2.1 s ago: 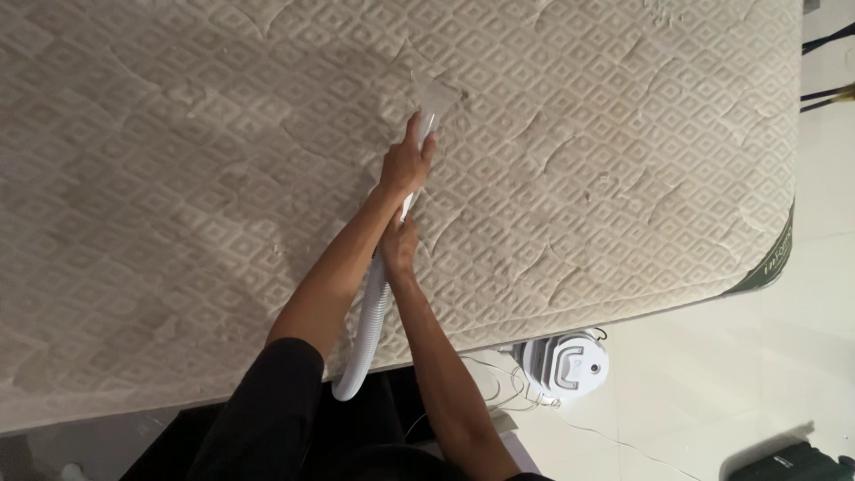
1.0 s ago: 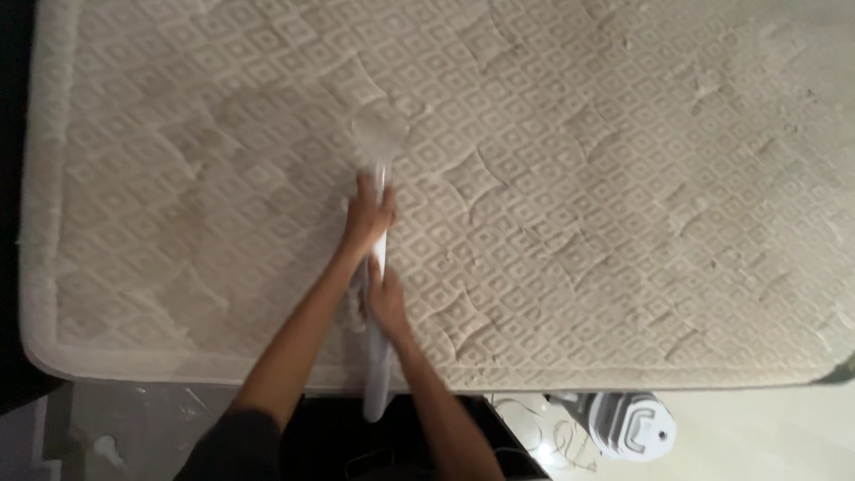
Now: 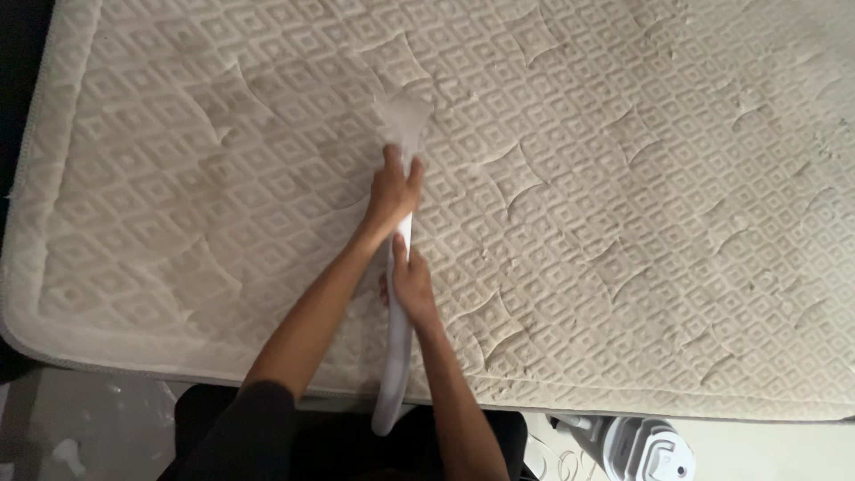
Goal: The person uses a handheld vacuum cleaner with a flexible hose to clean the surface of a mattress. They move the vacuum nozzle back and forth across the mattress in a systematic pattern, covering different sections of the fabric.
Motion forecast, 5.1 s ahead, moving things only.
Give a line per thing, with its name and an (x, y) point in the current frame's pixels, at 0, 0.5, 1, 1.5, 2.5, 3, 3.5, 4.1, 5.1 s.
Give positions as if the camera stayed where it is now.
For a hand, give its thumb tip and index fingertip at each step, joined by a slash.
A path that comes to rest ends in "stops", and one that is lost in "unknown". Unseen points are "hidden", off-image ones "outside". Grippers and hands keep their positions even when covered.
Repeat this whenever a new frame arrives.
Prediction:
white vacuum hose with clear nozzle: (399, 331) (385, 366) (375, 369) (368, 417) (395, 422) (400, 436) outside (390, 432) (371, 465)
left hand: (418, 160)/(400, 147) (405, 193)/(387, 184) (404, 200)/(385, 193) (398, 250)/(378, 236) (444, 267)/(428, 255) (454, 280)/(436, 264) (431, 332)/(412, 311) (427, 259)/(405, 247) (379, 287)/(371, 283)
right hand: (400, 238)/(385, 265) (388, 277)/(370, 294) (384, 293)/(364, 317) (374, 350)/(356, 373) (414, 363)/(392, 377) (422, 376)/(398, 393) (401, 425)/(376, 441) (402, 381)/(387, 385) (365, 383)/(351, 401)

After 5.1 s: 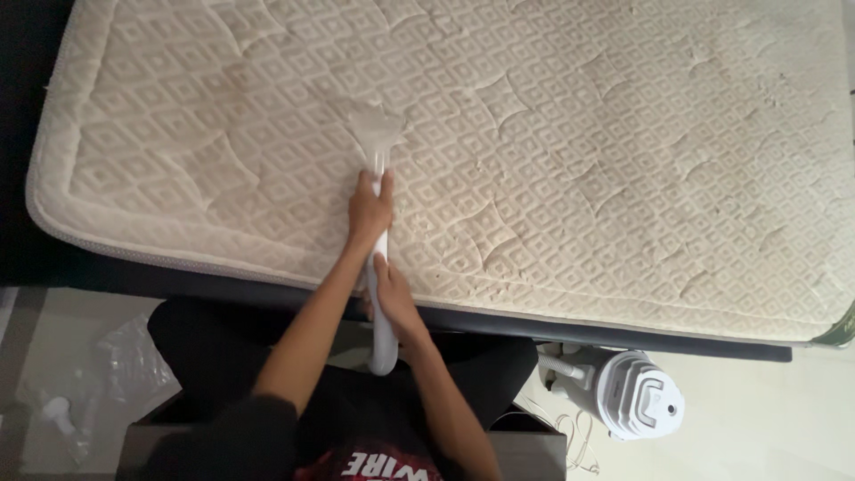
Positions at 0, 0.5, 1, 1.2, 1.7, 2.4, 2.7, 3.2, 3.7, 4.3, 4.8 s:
white vacuum hose with clear nozzle: (383, 334) (379, 267) (376, 331) (372, 285) (382, 329) (391, 254) (381, 258) (403, 193) (389, 184) (492, 199) (404, 243)
left hand: (391, 168)/(381, 175) (387, 98)/(373, 109) (373, 174)/(367, 178) (370, 124)/(362, 132) (366, 158)/(357, 164) (359, 145)/(345, 143) (346, 155)/(330, 144) (358, 92)/(340, 79) (323, 69)/(300, 56) (428, 107)/(405, 94) (364, 158)/(348, 138)
right hand: (379, 249)/(365, 273) (382, 183)/(365, 202) (372, 249)/(357, 265) (369, 196)/(354, 222) (356, 252)/(353, 268) (442, 246)/(444, 227) (426, 243)/(429, 228) (437, 195)/(446, 166) (433, 196)/(454, 175) (586, 166)/(592, 148) (440, 214)/(448, 170)

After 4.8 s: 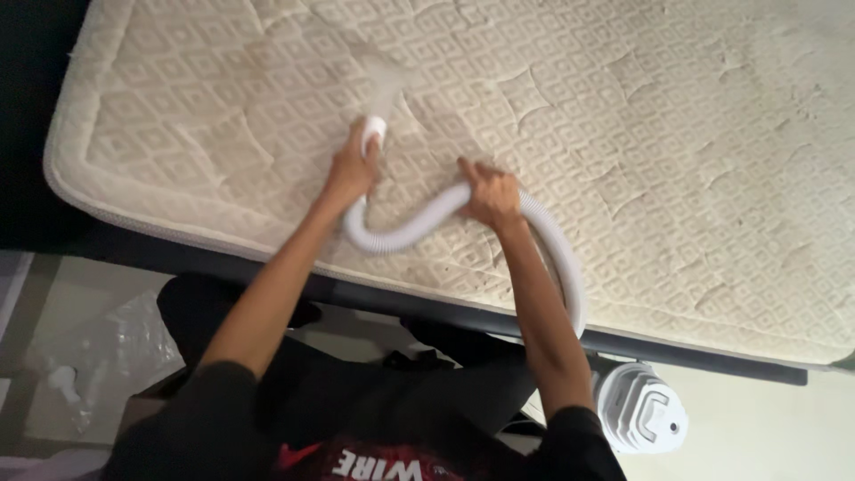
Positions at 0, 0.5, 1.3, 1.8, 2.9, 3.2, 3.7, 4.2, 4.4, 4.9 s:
white vacuum hose with clear nozzle: (414, 230) (414, 184) (413, 177) (408, 183) (405, 183) (399, 222) (386, 222) (382, 242) (378, 220) (355, 275)
left hand: (379, 139)/(365, 118) (374, 74)/(358, 57) (366, 70)/(351, 53) (358, 74)/(340, 56) (340, 83)/(319, 66) (329, 143)/(306, 129) (320, 107)/(302, 92) (315, 121)/(296, 104) (319, 80)/(303, 70) (266, 171)/(245, 155)
right hand: (454, 203)/(465, 158) (438, 199)/(477, 167) (434, 191)/(470, 165) (434, 194)/(468, 168) (438, 187)/(468, 165) (433, 212)/(462, 182) (421, 231)/(452, 209) (410, 255)/(440, 226) (404, 246)/(429, 214) (385, 276)/(402, 244)

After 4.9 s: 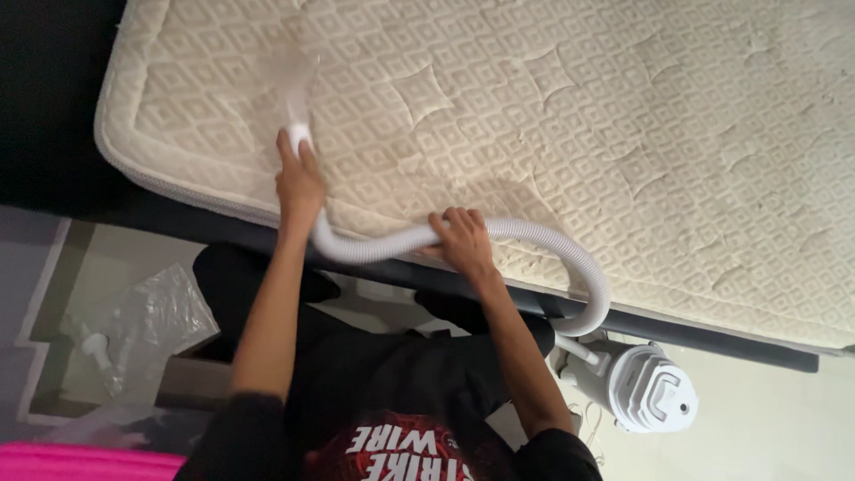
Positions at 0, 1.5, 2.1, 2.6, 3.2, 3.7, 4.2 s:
white vacuum hose with clear nozzle: (387, 246) (391, 228) (401, 232) (414, 197) (411, 210) (425, 249) (433, 206)
left hand: (306, 143)/(285, 128) (328, 135)/(308, 117) (349, 125)/(331, 107) (372, 64)/(353, 48) (377, 86)/(361, 68) (385, 159)/(369, 140) (412, 88)/(396, 73)
right hand: (416, 248)/(433, 217) (419, 224)/(438, 195) (436, 224)/(448, 209) (447, 212)/(455, 203) (448, 215)/(454, 208) (465, 228)/(474, 211) (467, 216)/(490, 210)

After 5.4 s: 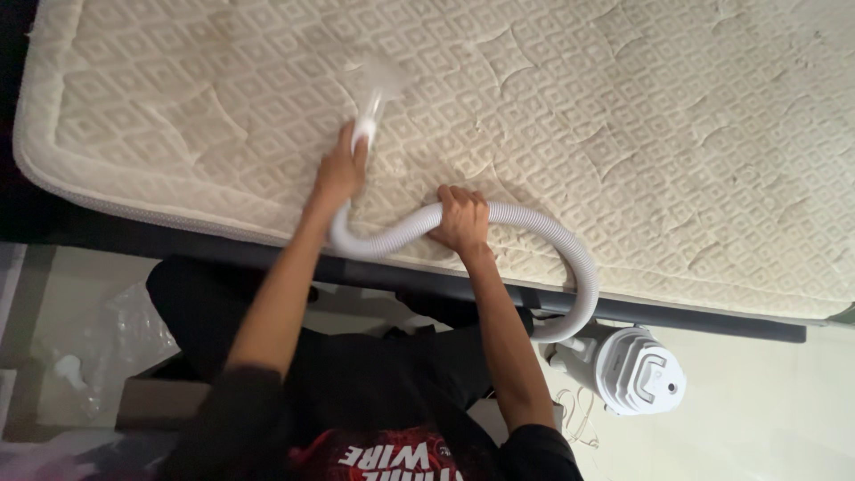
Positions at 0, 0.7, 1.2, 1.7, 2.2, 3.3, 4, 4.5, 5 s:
white vacuum hose with clear nozzle: (398, 234) (396, 245) (394, 214) (392, 221) (392, 239) (390, 229) (393, 242) (385, 211) (378, 207)
left hand: (365, 137)/(350, 118) (362, 160)/(346, 140) (370, 88)/(354, 73) (362, 112)/(345, 95) (355, 147)/(340, 128) (349, 127)/(330, 110) (343, 155)/(322, 137) (341, 89)/(321, 76) (318, 87)/(298, 75)

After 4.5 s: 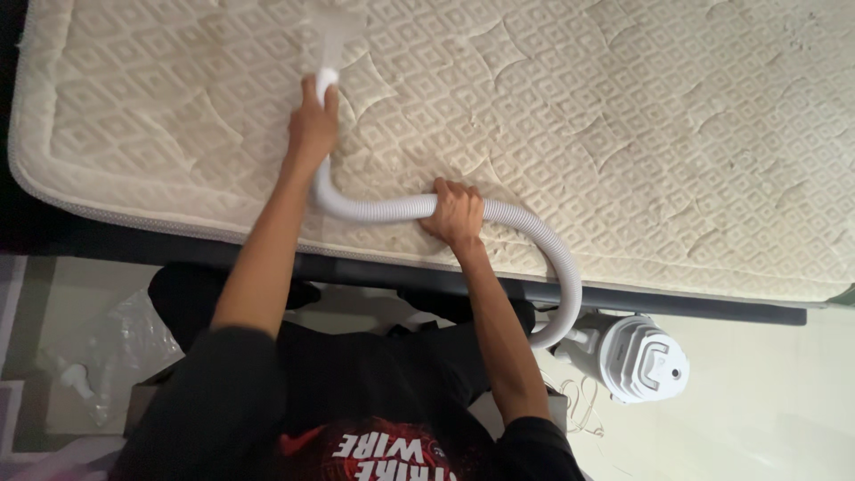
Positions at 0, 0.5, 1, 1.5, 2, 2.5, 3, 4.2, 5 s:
white vacuum hose with clear nozzle: (382, 211) (376, 208) (381, 246) (369, 203) (366, 212) (370, 243) (357, 199) (334, 208) (312, 196)
left hand: (333, 90)/(313, 77) (311, 89)/(289, 77) (302, 162)/(277, 148) (295, 80)/(275, 73) (283, 102)/(259, 93) (277, 169)/(250, 156) (265, 78)/(239, 70) (229, 115)/(204, 108) (179, 101)/(156, 96)
right hand: (422, 205)/(437, 198) (421, 205)/(435, 197) (416, 211)/(431, 198) (418, 203)/(431, 196) (415, 204)/(427, 196) (415, 212)/(424, 201) (417, 203)/(423, 198) (391, 191)/(395, 177) (378, 183)/(379, 174)

